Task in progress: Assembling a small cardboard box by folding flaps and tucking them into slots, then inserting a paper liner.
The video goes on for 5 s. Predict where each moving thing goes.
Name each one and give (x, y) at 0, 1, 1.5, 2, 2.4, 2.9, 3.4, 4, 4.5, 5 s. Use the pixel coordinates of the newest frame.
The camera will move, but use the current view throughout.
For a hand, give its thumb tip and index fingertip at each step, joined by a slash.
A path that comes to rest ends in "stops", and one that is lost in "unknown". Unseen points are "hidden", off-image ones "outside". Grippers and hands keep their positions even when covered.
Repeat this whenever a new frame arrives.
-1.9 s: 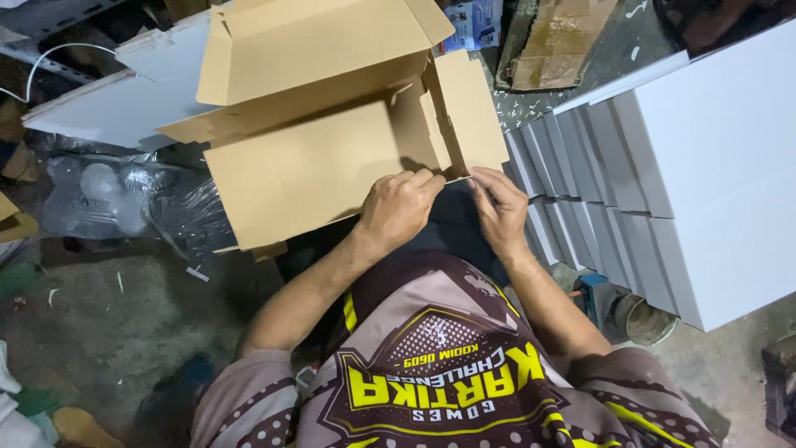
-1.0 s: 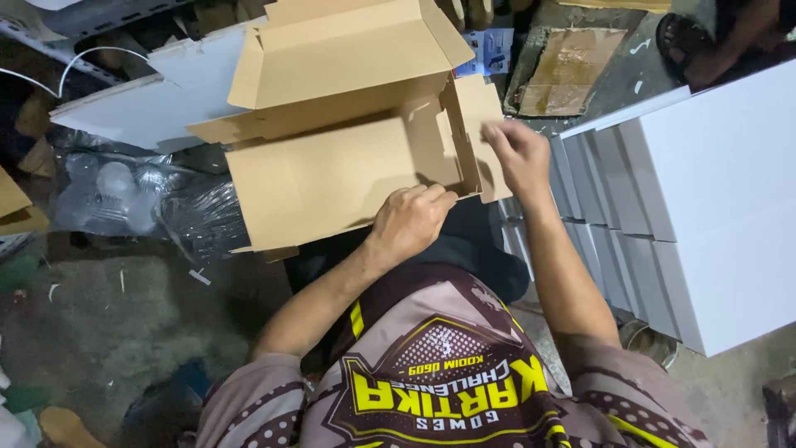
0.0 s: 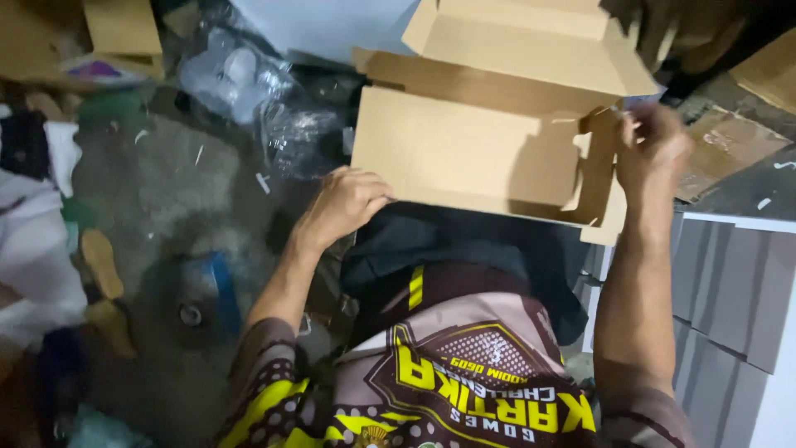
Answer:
white and brown cardboard box: (498, 124) (501, 134) (509, 134) (511, 129) (519, 125) (522, 124) (520, 125) (519, 123) (524, 127) (523, 129)
left hand: (391, 196)/(390, 199) (394, 213)/(397, 197) (406, 207)/(405, 202) (422, 203)/(411, 203) (382, 118)/(377, 99) (410, 104)/(408, 90) (408, 106)/(414, 97) (410, 78)/(401, 51) (433, 84)/(395, 89) (437, 107)/(399, 118)
right hand: (629, 119)/(625, 116) (439, 207)/(437, 206) (438, 211)/(436, 212) (422, 211)/(409, 182) (432, 226)/(408, 186) (435, 224)/(409, 185) (435, 224)/(405, 189) (435, 219)/(408, 185) stops

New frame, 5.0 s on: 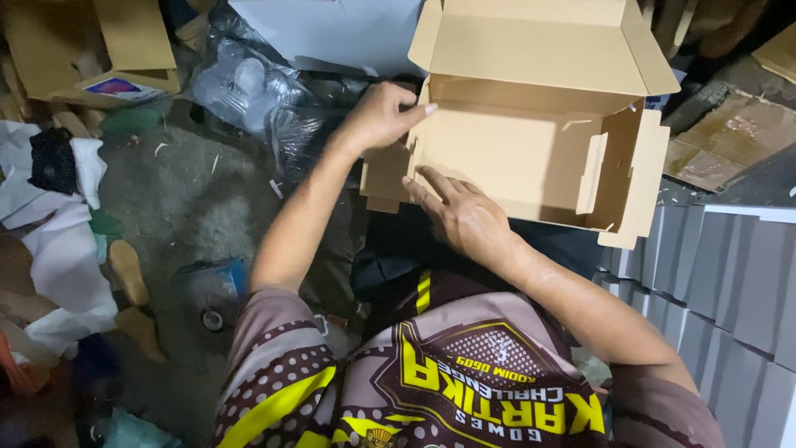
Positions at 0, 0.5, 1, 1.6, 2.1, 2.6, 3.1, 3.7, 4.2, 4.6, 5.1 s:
white and brown cardboard box: (522, 124) (526, 124) (526, 114) (528, 113) (535, 116) (539, 116) (542, 119) (545, 113) (545, 113) (541, 112) (548, 111)
left hand: (436, 107)/(397, 119) (423, 106)/(415, 119) (411, 100)/(385, 109) (416, 83)/(381, 95) (421, 105)/(393, 122) (433, 116)/(423, 127) (436, 130)/(434, 114) (424, 131)/(427, 134) (435, 148)/(429, 138) (426, 82)/(439, 77) (438, 80)/(451, 69)
right hand: (436, 215)/(407, 180) (415, 199)/(416, 166) (406, 169)/(433, 182) (407, 167)/(431, 182) (414, 164)/(439, 179) (427, 173)/(434, 173) (434, 179)/(447, 190) (433, 178)/(445, 183) (444, 168)/(446, 166) (442, 183)/(443, 164) (684, 109)/(668, 104)

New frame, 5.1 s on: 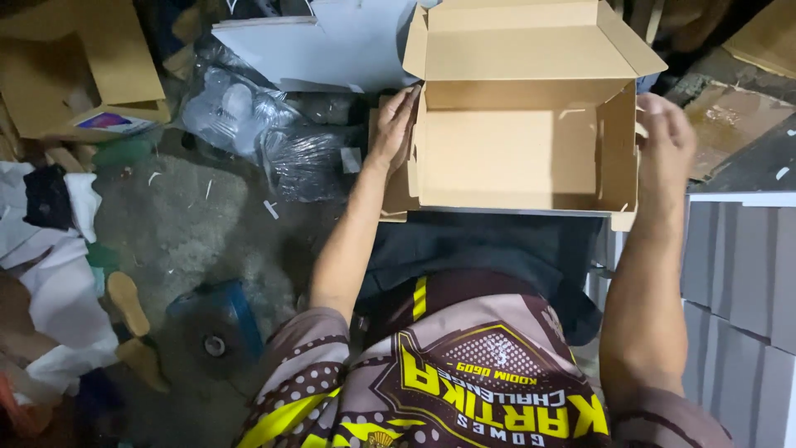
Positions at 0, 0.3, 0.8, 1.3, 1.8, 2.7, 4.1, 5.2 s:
white and brown cardboard box: (522, 116) (521, 116) (521, 122) (518, 124) (518, 124) (517, 121) (525, 145) (525, 150)
left hand: (414, 94)/(426, 83) (424, 94)/(432, 89) (391, 144)/(403, 141) (413, 151)/(414, 156) (412, 153)/(413, 153) (376, 152)/(362, 136) (445, 66)/(447, 60) (522, 109)/(526, 120)
right hand: (650, 105)/(636, 101) (640, 97)/(630, 81) (628, 105)/(614, 88) (625, 106)/(617, 91) (626, 105)/(617, 87) (636, 96)/(616, 74) (599, 136)/(600, 115) (573, 194)/(585, 174)

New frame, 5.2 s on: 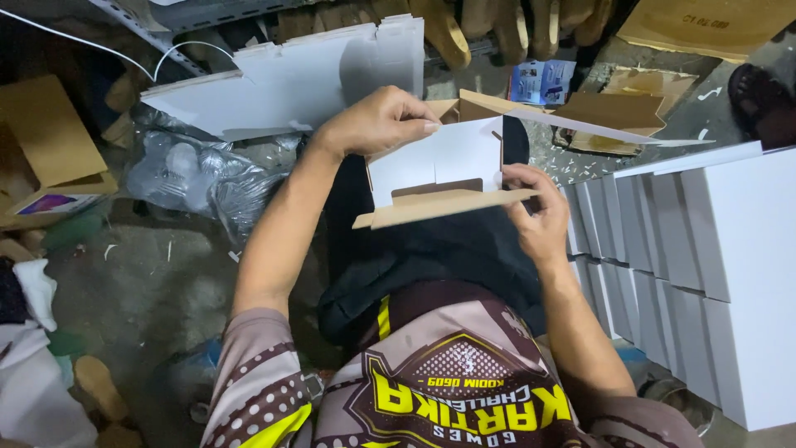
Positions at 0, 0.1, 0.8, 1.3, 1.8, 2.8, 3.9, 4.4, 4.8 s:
white and brown cardboard box: (448, 159) (448, 161) (451, 157) (455, 151) (450, 152) (455, 153) (445, 153) (434, 145) (431, 144)
left hand: (436, 124)/(443, 133) (438, 123)/(445, 133) (431, 141)/(447, 135) (434, 139)/(452, 134) (436, 136)/(450, 132) (433, 134)/(449, 127) (435, 130)/(454, 127) (367, 165)/(367, 150) (384, 184)/(361, 161)
right hand: (500, 192)/(507, 171) (502, 181)/(508, 163) (495, 160)/(509, 155) (399, 238)/(393, 206) (410, 201)/(406, 195) (484, 181)/(496, 163) (459, 141)/(460, 111) (455, 131)/(442, 107) (457, 131)/(443, 108)

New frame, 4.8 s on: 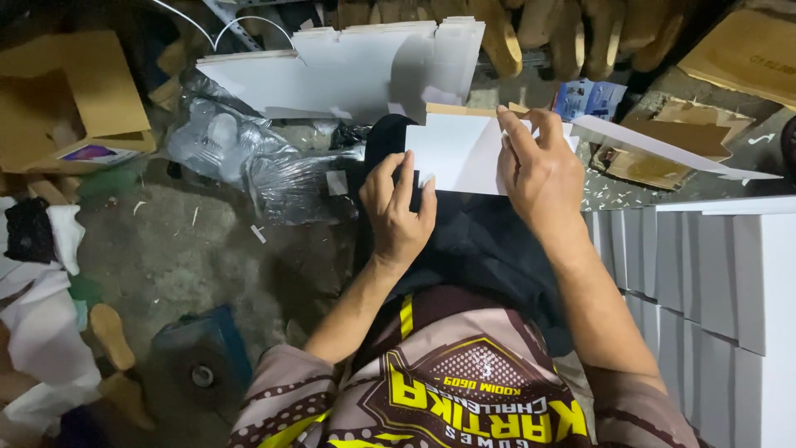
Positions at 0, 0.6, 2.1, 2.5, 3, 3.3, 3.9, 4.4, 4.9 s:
white and brown cardboard box: (485, 147) (499, 153) (501, 157) (494, 154) stops
left hand: (430, 180)/(412, 153) (427, 167)/(414, 151) (424, 203)/(412, 186) (420, 190)/(414, 179) (421, 176)/(422, 147) (418, 171)/(421, 144) (420, 157)/(421, 140) (422, 151)/(420, 143) (420, 145)/(416, 139)
right hand: (514, 137)/(504, 112) (520, 166)/(518, 141) (557, 214)/(563, 197) (564, 202)/(562, 192) (562, 190)/(574, 163) (559, 188)/(574, 156) (558, 175)/(570, 150) (560, 167)/(555, 153) (560, 163)/(553, 147)

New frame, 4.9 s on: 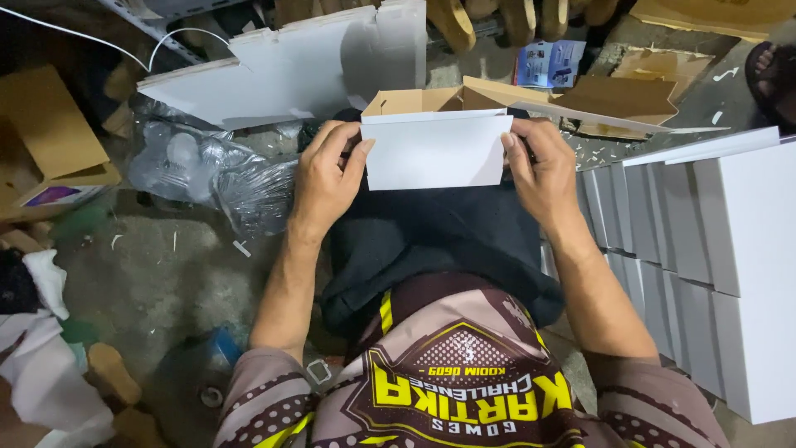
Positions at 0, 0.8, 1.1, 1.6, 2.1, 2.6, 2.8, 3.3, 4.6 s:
white and brown cardboard box: (443, 139) (439, 140) (437, 134) (439, 137) (449, 140) (441, 139) (449, 133) (452, 124) (424, 142)
left hand: (366, 138)/(363, 132) (378, 148)/(380, 112) (370, 144)/(381, 107) (375, 144)/(370, 117) (478, 131)/(469, 111) (457, 133)/(458, 119) (415, 137)/(415, 127) (445, 139)/(452, 112) (334, 188)/(329, 169)
right hand: (511, 134)/(502, 119) (499, 136)/(494, 69) (493, 133)/(483, 92) (493, 136)/(485, 103) (518, 149)/(537, 138) (494, 155)/(511, 139) (484, 153)/(490, 137) (459, 161)/(476, 145) (560, 181)/(541, 166)

